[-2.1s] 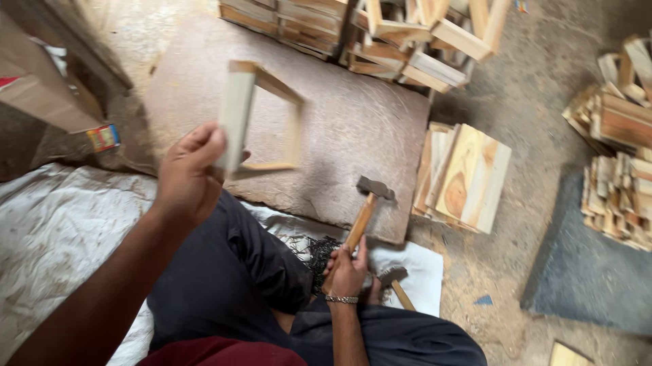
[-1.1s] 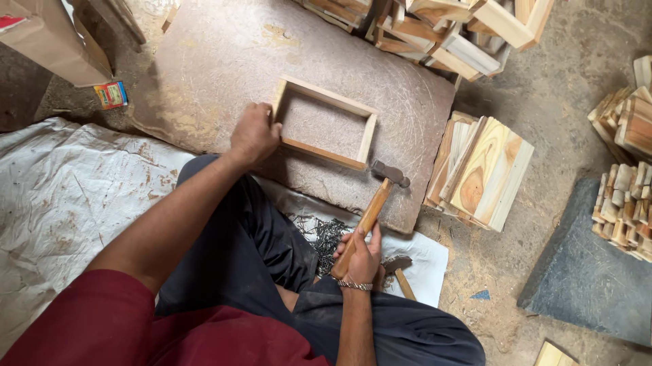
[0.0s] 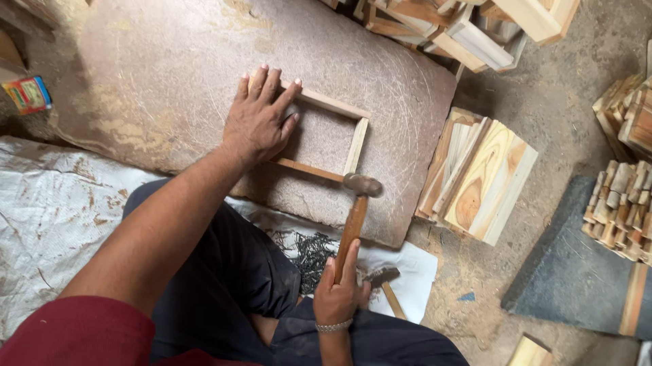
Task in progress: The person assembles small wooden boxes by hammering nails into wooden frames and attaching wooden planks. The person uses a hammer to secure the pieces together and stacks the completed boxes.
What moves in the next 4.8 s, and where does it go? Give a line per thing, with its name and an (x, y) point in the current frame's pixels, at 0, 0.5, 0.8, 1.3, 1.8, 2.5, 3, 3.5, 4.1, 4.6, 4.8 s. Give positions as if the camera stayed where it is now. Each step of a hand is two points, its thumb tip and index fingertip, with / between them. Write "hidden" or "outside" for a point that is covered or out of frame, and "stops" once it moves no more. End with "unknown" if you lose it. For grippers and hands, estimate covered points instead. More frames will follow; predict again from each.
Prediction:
ball-peen hammer with orange-brown wooden handle: (352, 226) (357, 231) (360, 241) (361, 252) (350, 250) (374, 219) (336, 262) stops
three-strip yellow wooden panel with knot: (491, 182) (491, 182) (491, 182) (491, 182) (491, 182) (471, 182) (439, 217) (382, 291) (368, 301) (357, 295) (344, 297)
left hand: (297, 116)/(297, 82) (298, 119)/(297, 83) (300, 117)/(299, 80) (307, 114)/(303, 75) (408, 207)/(403, 198) (423, 196)/(414, 191) (341, 231)/(343, 217) (308, 332)/(305, 294) (297, 261)/(312, 255) (286, 258)/(297, 244) (278, 257)/(286, 224)
right hand: (331, 259)/(359, 239) (334, 264)/(360, 245) (334, 266)/(362, 248) (341, 253)/(367, 235) (312, 240)/(343, 232) (306, 234)/(329, 225) (416, 274)/(401, 244) (419, 285)/(403, 243) (411, 286)/(389, 241) (412, 290)/(393, 243) (427, 304)/(413, 255)

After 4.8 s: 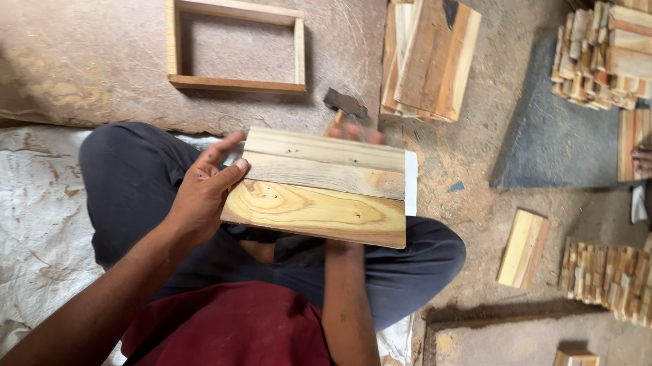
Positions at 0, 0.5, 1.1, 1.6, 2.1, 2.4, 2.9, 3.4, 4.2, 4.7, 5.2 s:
three-strip yellow wooden panel with knot: (318, 187) (263, 105) (235, 47) (228, 52) (229, 53) (218, 58) (214, 56) (212, 56) (215, 57) (216, 64) (224, 59)
left hand: (242, 164)/(245, 137) (153, 93)/(194, 107) (159, 50)/(135, 32) (168, 62)/(151, 40) (166, 60)/(153, 38) (152, 69)/(138, 52) (245, 43)/outside (256, 44)/(226, 16) (249, 34)/(229, 23) (253, 34)/(231, 18) (257, 29)/(232, 17)
right hand: (401, 177)/(377, 133) (342, 122)/(331, 127) (287, 96)/(320, 67) (278, 101)/(301, 78) (278, 102)/(300, 83) (271, 106)/(290, 83) (266, 103)/(287, 86) (266, 106)/(284, 93) (269, 107)/(285, 99) (275, 119)/(290, 109) (287, 111)/(295, 99)

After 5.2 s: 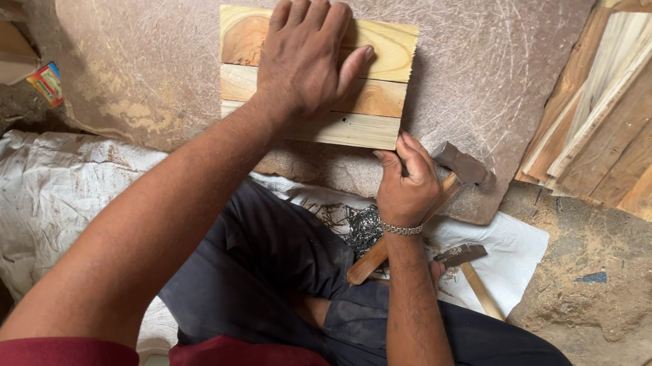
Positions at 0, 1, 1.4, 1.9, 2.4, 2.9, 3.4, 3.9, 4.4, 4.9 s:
three-strip yellow wooden panel with knot: (316, 79) (317, 73) (334, 68) (334, 63) (329, 68) (328, 67) (321, 72) (309, 82) stops
left hand: (367, 48)/(336, 26) (334, 49)/(324, 5) (371, 238)/(373, 225) (374, 227)/(370, 222) (364, 228)/(361, 221) (366, 222)/(374, 219) (331, 81)/(337, 76) (380, 52)/(393, 36) (363, 28)/(368, 17) (370, 30)/(381, 6)
right hand: (382, 149)/(397, 137) (370, 130)/(390, 78) (378, 128)/(407, 92) (378, 130)/(405, 75) (373, 131)/(395, 64) (371, 131)/(395, 61) (366, 125)/(382, 56) (370, 119)/(412, 73) (381, 46)/(381, 23) (402, 56)/(419, 24)

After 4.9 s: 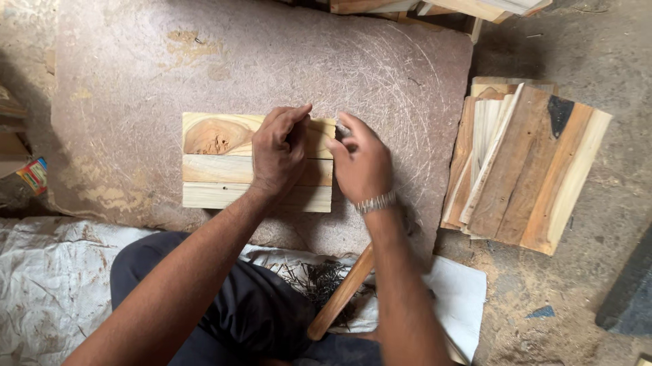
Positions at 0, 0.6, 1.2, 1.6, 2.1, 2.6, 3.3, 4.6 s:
ball-peen hammer with orange-brown wooden handle: (359, 270) (367, 263) (346, 166) (353, 155) (341, 159) (353, 158) (378, 143) (318, 289)
three-strip yellow wooden panel with knot: (259, 163) (262, 156) (277, 154) (279, 155) (280, 155) (287, 152) (289, 151) (310, 145)
left hand: (304, 121)/(309, 106) (310, 120)/(312, 108) (320, 120)/(299, 81) (321, 119)/(298, 80) (306, 127)/(289, 89) (306, 121)/(294, 101) (308, 119)/(296, 101) (232, 101)/(241, 97)
right hand: (332, 138)/(343, 113) (344, 275)/(347, 264) (346, 210)/(372, 169) (351, 199)/(372, 158) (344, 201)/(364, 161) (359, 195)/(377, 161) (365, 184)/(393, 145) (238, 200)/(235, 179)

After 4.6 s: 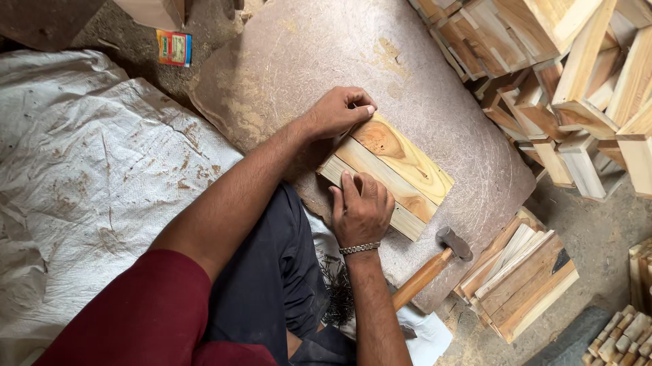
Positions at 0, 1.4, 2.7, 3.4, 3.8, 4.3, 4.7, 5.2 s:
ball-peen hammer with orange-brown wooden handle: (424, 276) (424, 276) (424, 276) (424, 276) (424, 276) (421, 280) (428, 283) (430, 209)
three-strip yellow wooden panel with knot: (387, 176) (377, 152) (380, 172) (378, 172) (375, 171) (374, 169) (374, 168) (377, 173)
left hand: (371, 111)/(372, 111) (332, 288)/(335, 278) (352, 211)/(362, 206) (381, 119)/(387, 111) (380, 122)/(383, 115) (381, 121)/(383, 117) (380, 123)/(383, 120) (381, 126)/(392, 82)
right hand: (333, 187)/(346, 172) (377, 290)/(409, 288) (378, 137)/(385, 136) (373, 137)/(384, 137) (371, 144)/(399, 127) (383, 287)/(413, 294) (406, 289)/(393, 280) (385, 236)/(415, 214)

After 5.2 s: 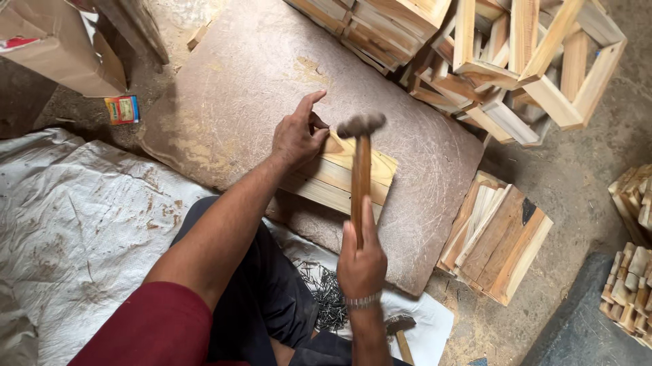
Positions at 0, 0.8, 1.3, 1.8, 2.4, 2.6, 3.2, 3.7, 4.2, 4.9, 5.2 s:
ball-peen hammer with orange-brown wooden handle: (361, 181) (362, 167) (371, 147) (393, 147) (372, 221) (386, 275) (375, 266) (369, 260) (374, 269) (368, 270) (368, 270)
left hand: (326, 131)/(322, 90) (325, 133)/(317, 87) (313, 128)/(314, 95) (309, 124)/(311, 101) (311, 123)/(309, 102) (317, 124)/(315, 105) (305, 288)/(313, 274) (310, 283)/(307, 278) (322, 236)/(327, 230) (360, 173)/(365, 169) (363, 172)/(366, 169)
right hand: (350, 226)/(373, 198) (353, 208)/(370, 180) (359, 202)/(379, 174) (369, 202)/(391, 178) (355, 254)/(379, 237) (356, 304)/(384, 288) (351, 284)/(368, 271) (348, 279)/(360, 267) (346, 284)/(374, 281) (357, 185)/(358, 179) (362, 184)/(364, 177)

